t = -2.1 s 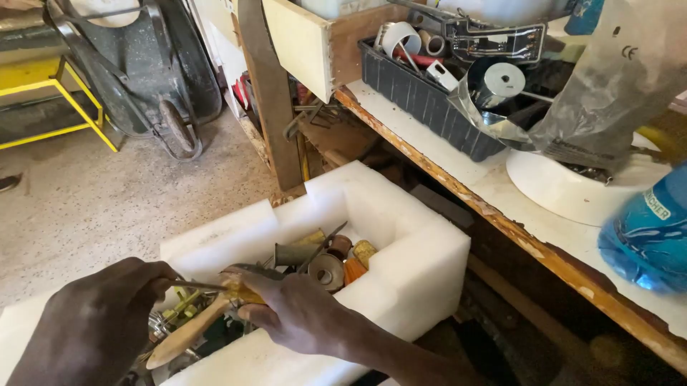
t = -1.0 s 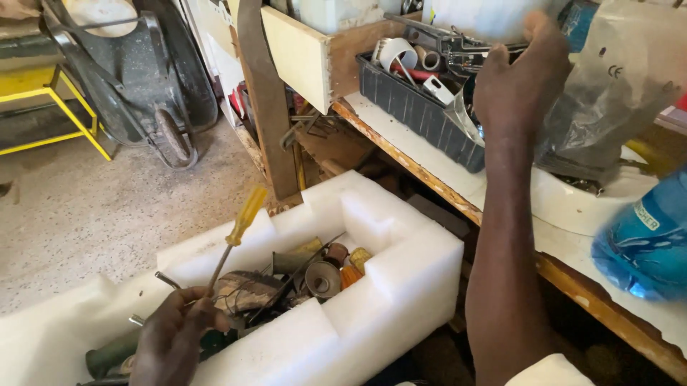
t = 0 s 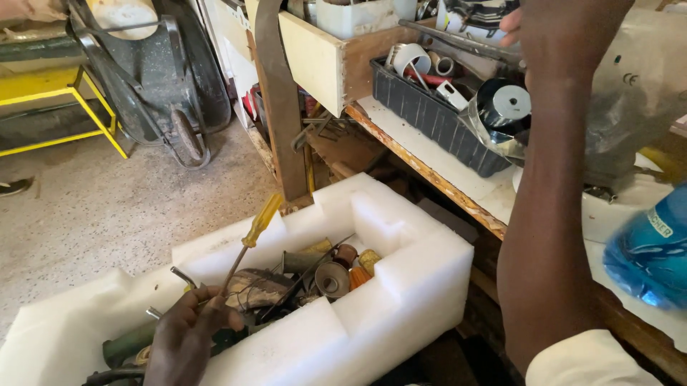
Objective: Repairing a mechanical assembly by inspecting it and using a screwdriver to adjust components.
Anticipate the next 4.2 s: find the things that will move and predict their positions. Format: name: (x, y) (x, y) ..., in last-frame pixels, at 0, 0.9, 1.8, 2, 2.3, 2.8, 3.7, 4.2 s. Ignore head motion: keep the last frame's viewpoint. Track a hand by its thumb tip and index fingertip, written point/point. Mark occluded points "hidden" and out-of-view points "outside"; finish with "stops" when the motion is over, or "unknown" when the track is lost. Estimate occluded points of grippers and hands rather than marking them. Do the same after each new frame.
yellow-handled screwdriver: (249, 241) (115, 287) (143, 256) (198, 196) (349, 206) (331, 268) (311, 286) (310, 281)
black plastic assembly with metal strips: (483, 15) (253, 300) (264, 319) (268, 318) (271, 329) (264, 336) (250, 331) (248, 335)
left hand: (218, 297)/(228, 296) (164, 283)/(193, 280) (202, 290)/(220, 299) (199, 282)/(228, 290) (243, 321)/(241, 309) (244, 346)/(241, 316) (227, 331)/(209, 299) (230, 347)/(225, 308)
right hand: (505, 47)/(515, 4) (298, 267)/(295, 249) (132, 280)/(130, 283) (170, 205)/(180, 214) (331, 200)/(327, 224) (306, 272)/(304, 284) (284, 295)/(284, 295) (285, 291)/(284, 292)

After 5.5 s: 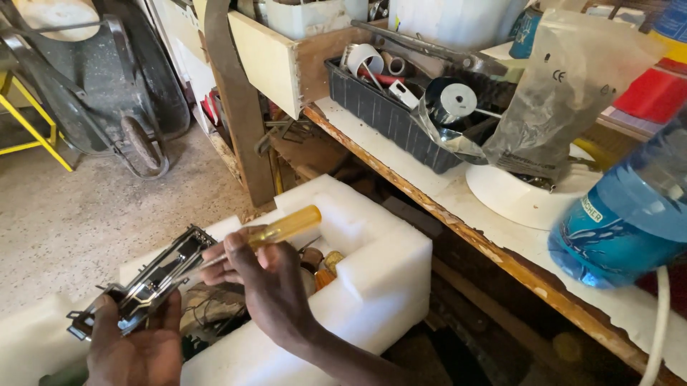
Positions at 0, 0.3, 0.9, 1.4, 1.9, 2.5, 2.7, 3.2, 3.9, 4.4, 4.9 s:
yellow-handled screwdriver: (253, 241) (241, 243) (239, 251) (233, 259) (245, 259) (217, 264) (221, 262) (266, 246) (243, 254) (239, 252) (217, 273)
black plastic assembly with metal strips: (148, 284) (139, 292) (130, 289) (130, 292) (122, 298) (122, 329) (126, 318) (118, 322) (95, 321) (96, 315) (82, 317)
left hand: (101, 298)/(112, 294) (80, 315)/(110, 298) (69, 330)/(103, 317) (66, 333)/(104, 315) (61, 341)/(98, 318) (29, 347)/(73, 327) (89, 319)/(109, 303) (68, 334)/(94, 314) (79, 333)/(89, 308) (80, 321)/(106, 292) (78, 321)/(91, 293)
right hand: (232, 240)/(215, 252) (226, 238)/(205, 251) (224, 244)/(209, 255) (216, 260)/(204, 255) (228, 262)/(214, 254) (199, 257)/(171, 299) (208, 248)/(199, 281) (262, 237)/(242, 246) (229, 250)/(210, 267) (222, 249)/(213, 253) (197, 279)/(191, 280)

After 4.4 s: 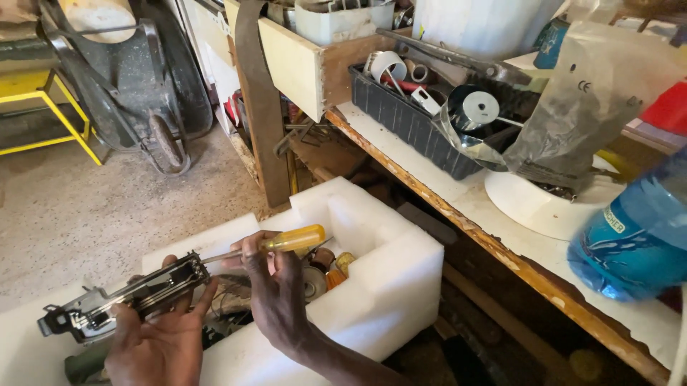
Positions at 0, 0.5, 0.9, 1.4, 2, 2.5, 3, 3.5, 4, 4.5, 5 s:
yellow-handled screwdriver: (264, 246) (244, 264) (255, 259) (282, 246) (249, 261) (228, 285) (197, 284) (195, 292) (204, 337) (201, 351) (196, 346)
black plastic assembly with metal strips: (129, 298) (116, 298) (119, 298) (130, 295) (142, 299) (146, 307) (157, 303) (162, 301) (162, 308) stops
left hand: (115, 302)/(139, 277) (112, 302)/(125, 277) (123, 301)/(128, 278) (111, 303)/(137, 279) (151, 304)/(113, 279) (62, 335)/(123, 288) (112, 327)/(122, 294) (84, 335)/(114, 303) (88, 330)/(112, 321) stops
right hand: (249, 241)/(239, 246) (226, 267)/(219, 269) (242, 260)/(239, 250) (276, 237)/(263, 248) (245, 255)/(250, 246) (250, 272)/(235, 277) (212, 278)/(217, 268) (198, 297)/(199, 286) (207, 369)/(198, 343) (221, 374)/(203, 341) (214, 366)/(197, 331)

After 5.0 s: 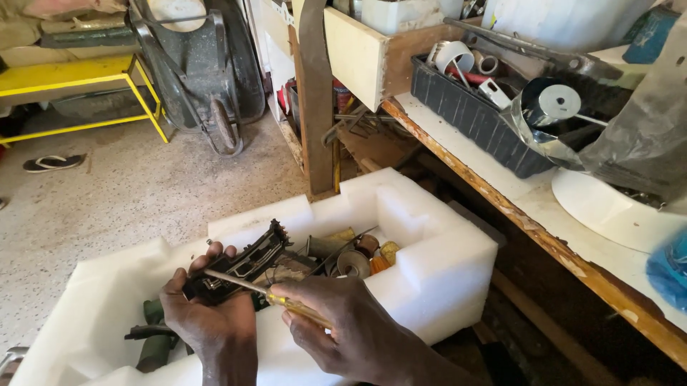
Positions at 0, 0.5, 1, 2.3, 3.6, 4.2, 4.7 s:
yellow-handled screwdriver: (273, 297) (263, 285) hidden hidden hidden hidden (210, 170)
black plastic assembly with metal strips: (236, 266) (235, 263) (286, 229) (232, 239) (241, 236) (279, 204) (251, 221)
left hand: (181, 276)/(199, 268) (181, 273)/(200, 264) (198, 251)/(212, 237) (220, 222)/(217, 217) (210, 224)/(212, 211) (258, 231)/(212, 222) (249, 233)/(205, 226)
right hand: (287, 317)/(273, 285) (269, 300)/(275, 279) (201, 283)/(187, 237) (214, 181)/(193, 160) (190, 186)/(199, 157) (188, 191)/(165, 150) (179, 182)/(186, 141)

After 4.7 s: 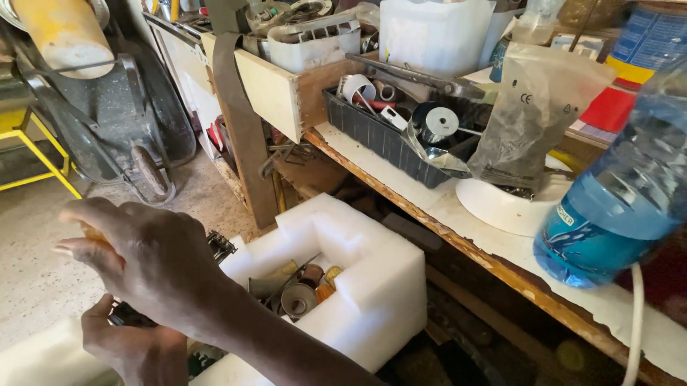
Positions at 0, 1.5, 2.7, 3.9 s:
yellow-handled screwdriver: (99, 242) (136, 249) (155, 252) (168, 259)
black plastic assembly with metal strips: (172, 281) (162, 297) (172, 293) (173, 297)
left hand: (171, 294)/(116, 297) (137, 279)/(150, 267) (137, 279)/(141, 277) (189, 284)/(170, 267)
right hand: (58, 264)/(64, 216) (123, 262)/(101, 225) (140, 258)/(135, 231) (133, 270)/(133, 247)

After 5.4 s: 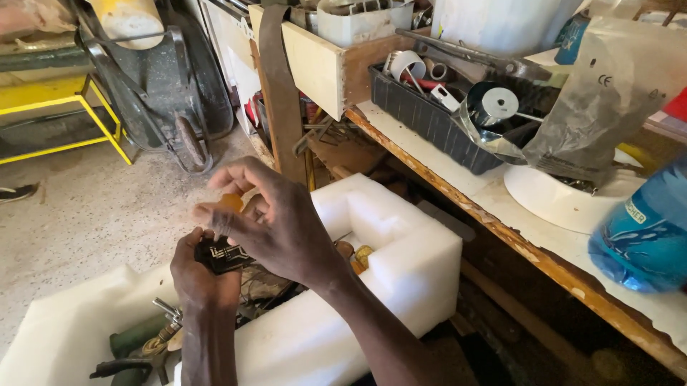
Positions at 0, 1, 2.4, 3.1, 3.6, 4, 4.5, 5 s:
yellow-handled screwdriver: (223, 212) (236, 222) (223, 219) (223, 214) (233, 217) (229, 217) (238, 214) (239, 225)
left hand: (199, 232)/(202, 238) (198, 234)/(222, 234) (195, 234)/(209, 232) (198, 233)/(215, 216) (200, 232)/(206, 237) (200, 238)/(209, 233) (200, 232)/(206, 235) (201, 234)/(203, 235)
right hand: (202, 219)/(214, 195) (199, 231)/(235, 216) (198, 238)/(217, 210) (207, 228)/(214, 202) (215, 219)/(211, 207) (206, 237)/(230, 212) (218, 216)/(211, 202) (222, 216)/(239, 206)

